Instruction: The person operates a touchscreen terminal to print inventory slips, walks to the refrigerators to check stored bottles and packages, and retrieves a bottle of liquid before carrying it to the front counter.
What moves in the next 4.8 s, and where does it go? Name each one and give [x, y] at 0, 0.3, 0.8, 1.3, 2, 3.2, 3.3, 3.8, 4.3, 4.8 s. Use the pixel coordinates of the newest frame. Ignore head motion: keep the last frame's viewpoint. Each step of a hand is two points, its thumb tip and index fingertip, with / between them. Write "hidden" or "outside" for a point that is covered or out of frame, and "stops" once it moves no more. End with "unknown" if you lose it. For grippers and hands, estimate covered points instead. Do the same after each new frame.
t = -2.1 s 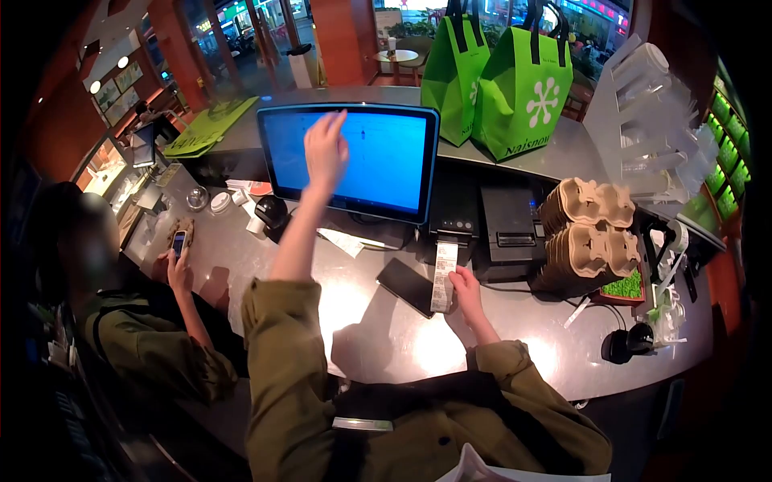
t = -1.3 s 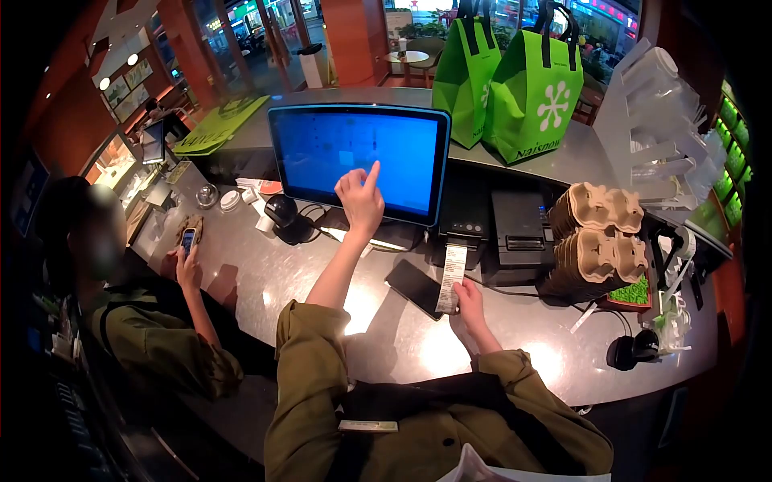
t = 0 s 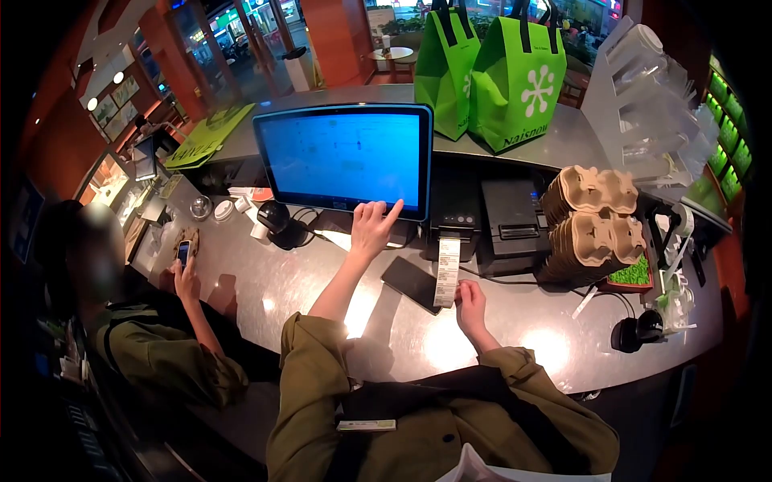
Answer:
long white label strip: [446, 272] [446, 272] [446, 272] [446, 272] [447, 272] [449, 274] [448, 275] [444, 278] [389, 311] [522, 349]
left hand: [383, 218]/[402, 201] [375, 214]/[388, 195] [296, 159]/[280, 134] [313, 192]/[288, 171] [333, 199]/[329, 175] [340, 276]/[333, 264] [341, 276]/[335, 266] [342, 275]/[340, 268] [338, 278]/[336, 270] [418, 295]/[418, 287]
right hand: [463, 285]/[458, 284] [464, 286]/[458, 284] [462, 286]/[457, 285] [465, 285]/[457, 286] [458, 264]/[452, 264] [460, 253]/[454, 255] [457, 250]/[452, 255] [448, 237]/[456, 249] [378, 294]/[386, 295] [539, 334]/[533, 336]

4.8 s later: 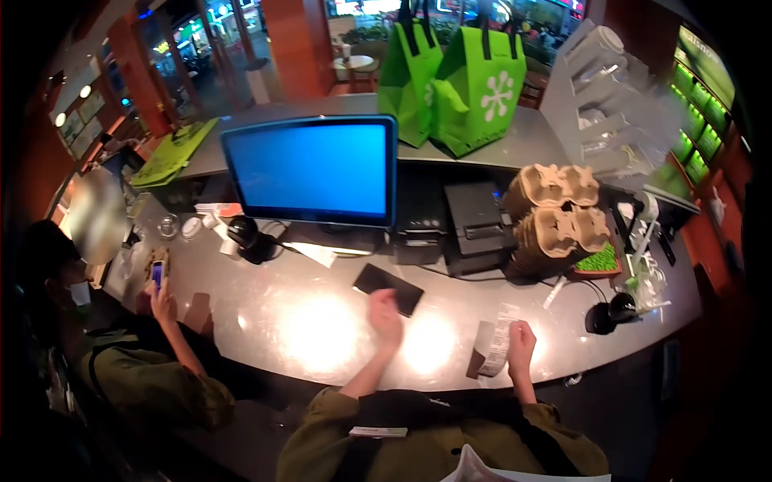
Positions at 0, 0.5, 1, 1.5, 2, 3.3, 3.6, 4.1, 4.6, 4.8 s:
long white label strip: [498, 341] [593, 384] [681, 409] hidden hidden hidden hidden hidden hidden hidden
left hand: [391, 298]/[391, 291] [598, 364]/[600, 361] [695, 400]/[692, 401] unknown
right hand: [513, 325]/[508, 328] [596, 389]/[590, 393] [665, 431]/[663, 429] unknown

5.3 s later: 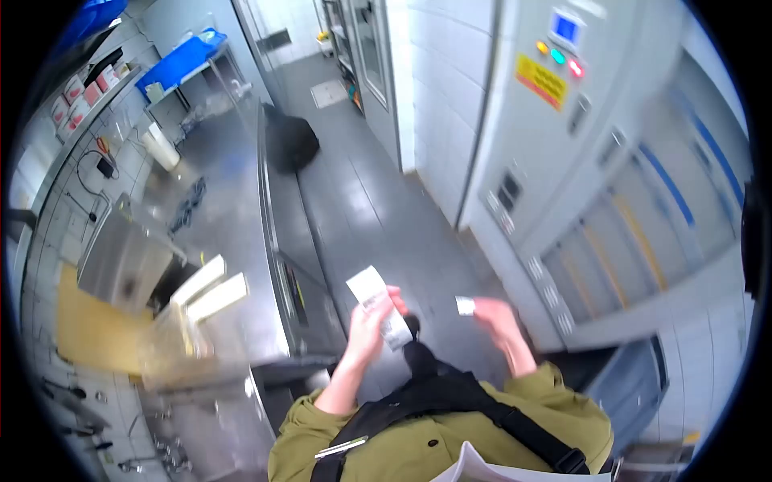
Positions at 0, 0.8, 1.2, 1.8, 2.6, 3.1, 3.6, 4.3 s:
long white label strip: [379, 307] [290, 62] [278, 47] [272, 33] [258, 27] [258, 25] hidden hidden
small white sticker: [466, 306] [356, 57] [307, 36] [276, 18] [293, 18] [269, 17] [245, 18] [240, 18]
right-hinged steel fridge door: hidden [266, 69] [266, 69] [266, 69] [270, 6] [246, 6] stops
left-hinged steel fridge door: hidden [266, 28] [266, 28] [266, 28] [248, 13] [245, 16] [269, 16] [259, 20]
left hand: [388, 297]/[394, 289] [292, 60]/[294, 58] [277, 45]/[278, 46] [272, 32]/[275, 32] [259, 26]/[260, 27] [257, 24]/[257, 25] [289, 17]/[290, 17] [278, 28]/[276, 28]
right hand: [475, 311]/[471, 303] [360, 56]/[357, 57] [311, 34]/[307, 35] [279, 18]/[277, 18] [295, 16]/[292, 17] [270, 16]/[269, 17] [248, 17]/[245, 18] [244, 18]/[240, 18]

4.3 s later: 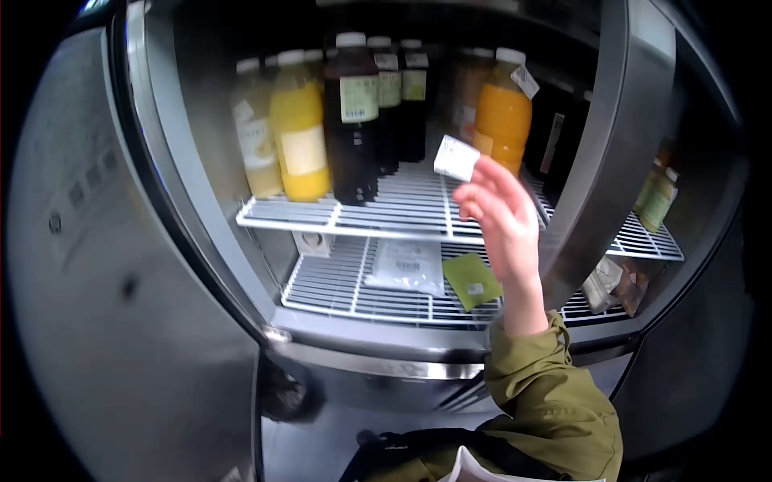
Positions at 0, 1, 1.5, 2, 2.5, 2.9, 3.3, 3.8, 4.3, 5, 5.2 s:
long white label strip: hidden hidden hidden hidden hidden [200, 290] [261, 251] [283, 247] [322, 262] [313, 241] [326, 237]
small white sticker: [457, 158] hidden hidden hidden [441, 87] [390, 101] [289, 256] [294, 248] hidden hidden hidden
left-hinged steel fridge door: [121, 289] [80, 199] stops
left hand: [223, 435]/[211, 420] [218, 293]/[213, 280] unknown
right hand: [479, 190]/[472, 156] [400, 93]/[446, 84] unknown

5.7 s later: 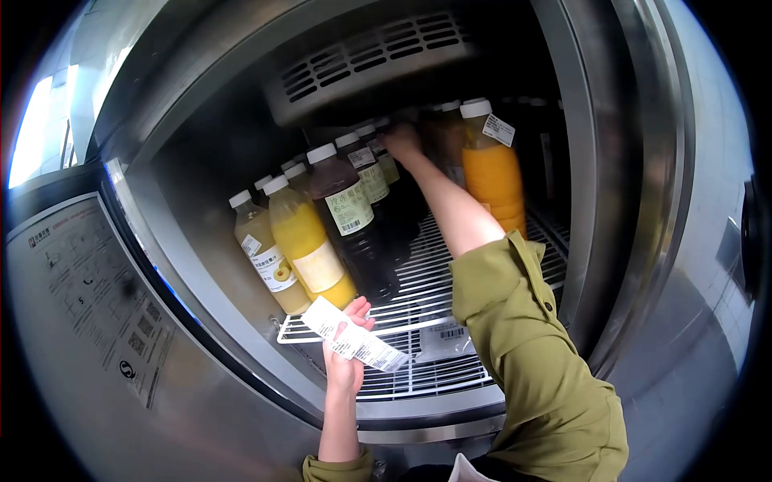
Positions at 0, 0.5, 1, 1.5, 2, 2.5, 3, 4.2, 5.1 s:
long white label strip: [352, 336] [367, 321] [368, 321] [369, 321] [361, 318] [349, 319] [367, 332] [381, 374] [471, 452]
small white sticker: hidden hidden hidden hidden hidden [390, 282] [376, 141] hidden hidden
small white printed sticker: [362, 158] [364, 134] [332, 182] [328, 188] [328, 188] [328, 188] [328, 188] [328, 188] hidden
small white printed sticker: [378, 143] [378, 143] [378, 143] [382, 135] [359, 160] [359, 159] [359, 159] hidden hidden
left hand: [342, 322]/[361, 319] [362, 304]/[377, 305] [361, 303]/[377, 307] [367, 305]/[380, 308] [356, 300]/[370, 297] [351, 304]/[361, 299] [377, 319]/[370, 312] [392, 367]/[398, 358] [482, 448]/[490, 445]
right hand: [379, 134]/[387, 134] [368, 132]/[364, 133] [336, 167]/[349, 163] [376, 133]/[385, 135] [361, 164]/[381, 145] [405, 271]/[407, 265] [371, 143]/[378, 138] [392, 371]/[386, 352] [494, 444]/[494, 438]

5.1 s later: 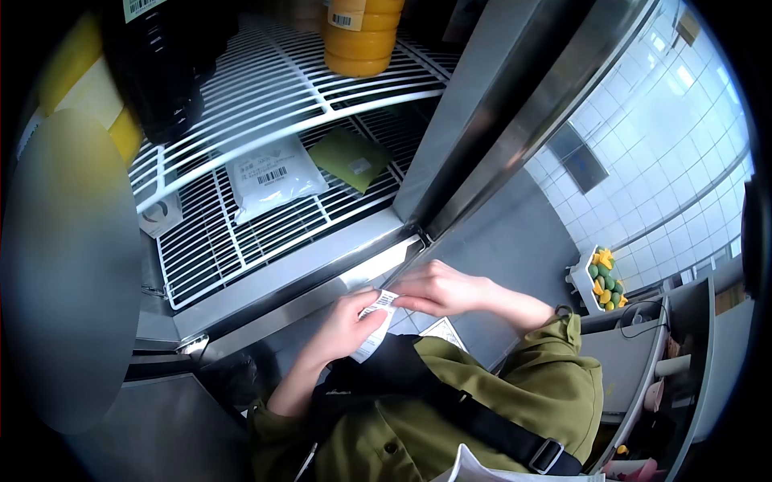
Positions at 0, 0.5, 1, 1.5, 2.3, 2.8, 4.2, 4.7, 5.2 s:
long white label strip: [374, 325] [359, 318] [353, 322] [438, 257] [477, 285] [488, 185] [428, 128] [419, 123] [418, 124]
right-hinged steel fridge door: [549, 108] [535, 138] [610, 202] [624, 122] stops
green flat packet: hidden hidden hidden [465, 96] [406, 93] [406, 93] [406, 102] stops
left hand: [384, 317]/[389, 309] [366, 310]/[370, 292] [354, 314]/[354, 301] [445, 261]/[439, 257] [482, 286]/[471, 284] [497, 202]/[499, 192] [423, 120]/[417, 117] [414, 114]/[404, 111] [413, 116]/[403, 112]
right hand: [401, 307]/[394, 299] [500, 195]/[493, 196] [571, 289]/[563, 285] [524, 151]/[516, 150] [408, 78]/[403, 80] [408, 75]/[401, 75] [414, 83]/[403, 84] [424, 99]/[414, 104] [426, 100]/[415, 103]

